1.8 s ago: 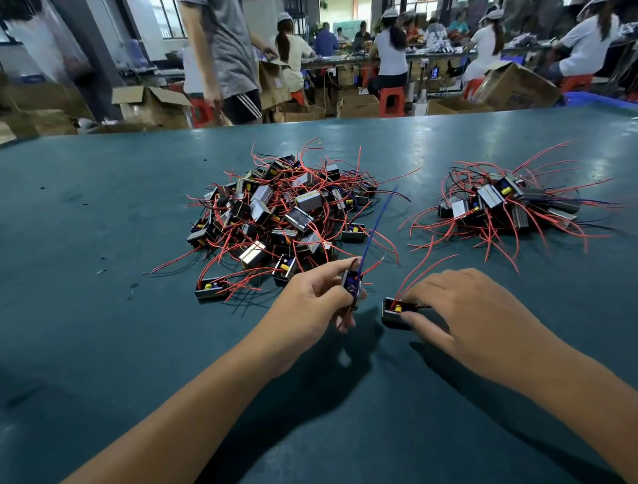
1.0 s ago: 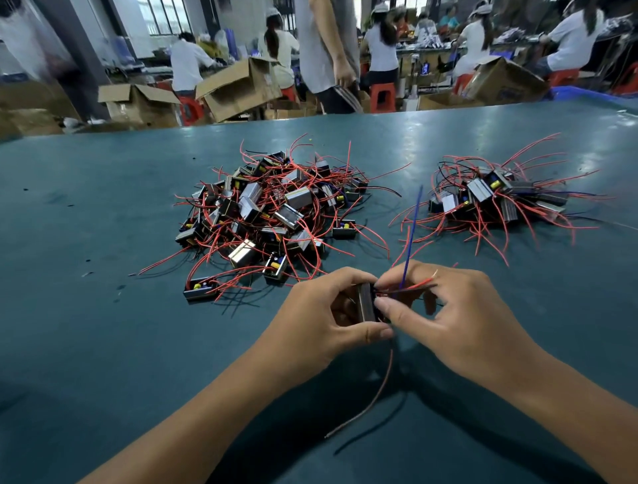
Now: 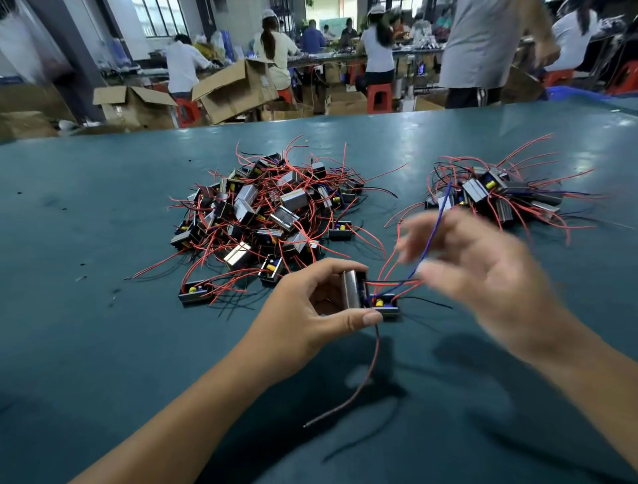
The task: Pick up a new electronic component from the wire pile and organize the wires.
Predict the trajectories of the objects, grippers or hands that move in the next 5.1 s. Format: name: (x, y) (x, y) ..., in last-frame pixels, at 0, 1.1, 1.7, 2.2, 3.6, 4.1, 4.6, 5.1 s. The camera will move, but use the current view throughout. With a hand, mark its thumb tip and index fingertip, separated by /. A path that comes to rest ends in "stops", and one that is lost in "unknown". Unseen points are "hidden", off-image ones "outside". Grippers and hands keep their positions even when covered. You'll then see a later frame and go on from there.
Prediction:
black metal-cased module with long blue wire: (355, 290) (366, 298) (362, 298) (361, 297) (335, 285) (365, 299) stops
left hand: (380, 317)/(369, 274) (391, 324)/(377, 272) (387, 324)/(369, 262) (385, 324)/(366, 267) (361, 306)/(354, 267) (372, 325)/(371, 277) (373, 325)/(379, 280) (376, 326)/(381, 278)
right hand: (421, 265)/(409, 228) (389, 282)/(398, 296) (385, 305)/(369, 289) (391, 299)/(367, 291) (393, 306)/(399, 313) (386, 290)/(376, 292) (394, 275)/(393, 279) (381, 293)/(383, 286)

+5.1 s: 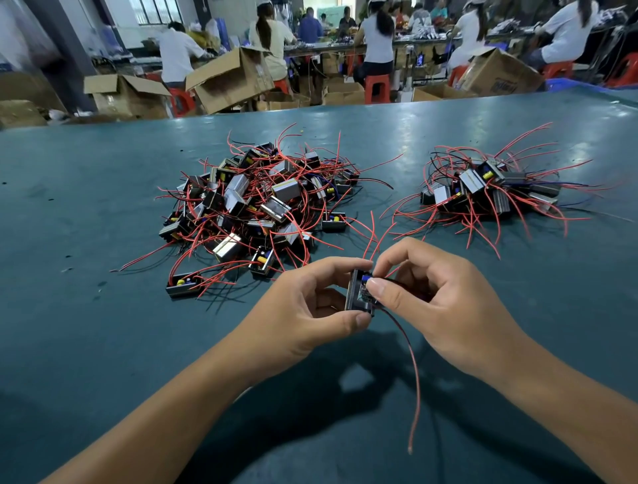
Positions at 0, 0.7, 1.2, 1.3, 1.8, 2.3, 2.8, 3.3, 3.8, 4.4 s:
black metal-cased module with long blue wire: (360, 292) (359, 292) (358, 294) (359, 295) (355, 291) (362, 298) (360, 304) (363, 309) (363, 310) (347, 287)
left hand: (368, 318)/(374, 269) (367, 316)/(373, 274) (368, 315)/(371, 276) (369, 316)/(373, 277) (362, 313)/(367, 268) (365, 324)/(377, 281) (371, 330)/(384, 278) (372, 331)/(387, 293) (364, 315)/(378, 297) (346, 295)/(357, 273)
right hand: (373, 284)/(375, 277) (370, 286)/(373, 277) (362, 297)/(371, 288) (361, 298)/(368, 287) (376, 283)/(378, 277) (367, 294)/(374, 291) (365, 309)/(372, 301) (365, 312)/(372, 305) (367, 311)/(365, 310) (376, 311)/(387, 317)

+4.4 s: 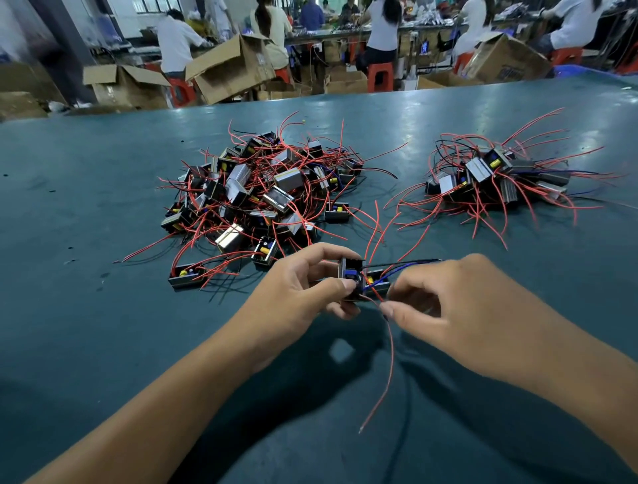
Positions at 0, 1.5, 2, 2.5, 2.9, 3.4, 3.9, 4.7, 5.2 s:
black metal-cased module with long blue wire: (351, 277) (348, 282) (354, 282) (354, 286) (354, 287) (352, 288) (346, 282) (335, 285) (326, 274)
left hand: (350, 286)/(361, 264) (350, 285)/(358, 266) (368, 295)/(371, 265) (366, 301)/(371, 269) (365, 301)/(375, 272) (358, 299)/(368, 274) (350, 288)/(360, 268) (341, 286)/(344, 272) (329, 275)/(332, 263)
right hand: (381, 302)/(393, 309) (366, 285)/(371, 263) (367, 292)/(364, 277) (365, 295)/(368, 292) (359, 292)/(363, 290) (368, 291)/(368, 280) (373, 283)/(379, 286) (363, 327)/(348, 317) (360, 346)/(335, 335)

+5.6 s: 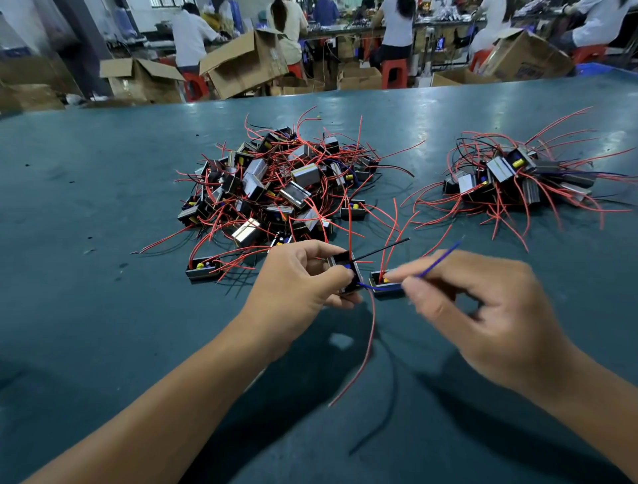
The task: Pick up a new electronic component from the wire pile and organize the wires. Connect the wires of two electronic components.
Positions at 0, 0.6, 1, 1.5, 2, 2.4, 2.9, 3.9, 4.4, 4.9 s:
black metal-cased module with long blue wire: (346, 272) (352, 276) (357, 279) (338, 265) (333, 259) (342, 266) (336, 270) (338, 303) (337, 301) (344, 306)
black module with yellow part and red wires: (388, 284) (388, 284) (388, 284) (388, 284) (389, 284) (401, 298) (434, 280) (416, 293) (418, 291) (404, 288)
left hand: (347, 273)/(348, 262) (356, 281)/(359, 261) (357, 286)/(365, 269) (339, 270)/(348, 250) (338, 262)/(349, 242) (344, 273)/(358, 245) (332, 278)/(345, 244) (328, 296)/(347, 289) (330, 289)/(342, 290) (351, 242)/(358, 252)
right hand: (408, 281)/(387, 281) (360, 320)/(372, 340) (369, 301)/(390, 319) (381, 316)/(388, 323) (395, 293)/(391, 276) (397, 284)/(405, 295) (422, 287)/(428, 281) (419, 288)/(422, 288) (424, 272)/(428, 281) unknown

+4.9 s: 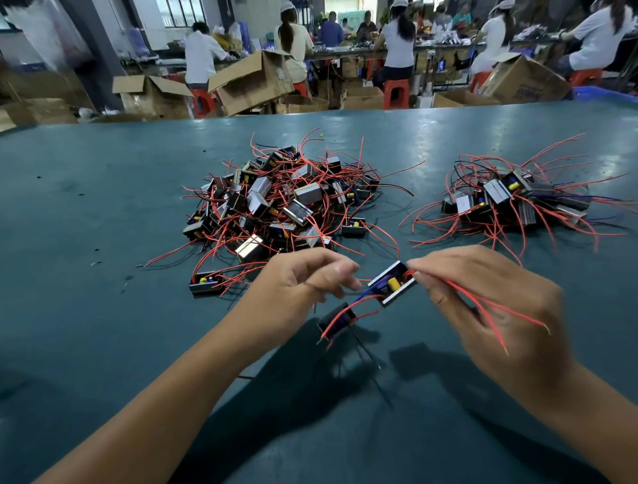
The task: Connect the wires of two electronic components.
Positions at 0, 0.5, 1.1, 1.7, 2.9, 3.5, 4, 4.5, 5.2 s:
black module with yellow part and red wires: (400, 308) (379, 303) (374, 303) (374, 300) (411, 298) (415, 304) stops
left hand: (348, 262)/(356, 271) (380, 308)/(389, 307) (383, 311)/(384, 310) (377, 292)/(371, 295) (301, 268)/(322, 266) (346, 322)/(346, 314) (342, 331)/(340, 303) (270, 322)/(287, 309) (333, 284)/(345, 284)

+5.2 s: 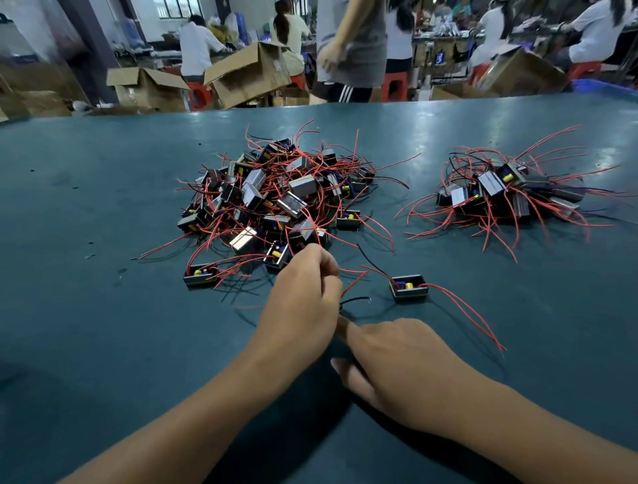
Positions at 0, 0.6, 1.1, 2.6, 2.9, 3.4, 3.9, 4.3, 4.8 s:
black metal-cased module with long blue wire: (323, 306) (321, 298) (313, 299) (330, 322) (336, 334) (337, 336) (346, 322) (342, 319) (340, 330)
left hand: (327, 275)/(339, 275) (342, 301)/(344, 294) (323, 310)/(327, 297) (340, 335)/(331, 309) (345, 351)/(344, 321) (369, 316)/(344, 310) (369, 322)/(352, 315) (363, 306)/(353, 310) (360, 305)/(356, 307)
right hand: (329, 355)/(326, 315) (404, 267)/(398, 257) (400, 302)/(389, 245) (368, 323)/(367, 294) (360, 299)/(370, 298) (364, 294)/(376, 299) (372, 286)/(382, 295) (378, 277)/(385, 277) (376, 295)/(380, 308)

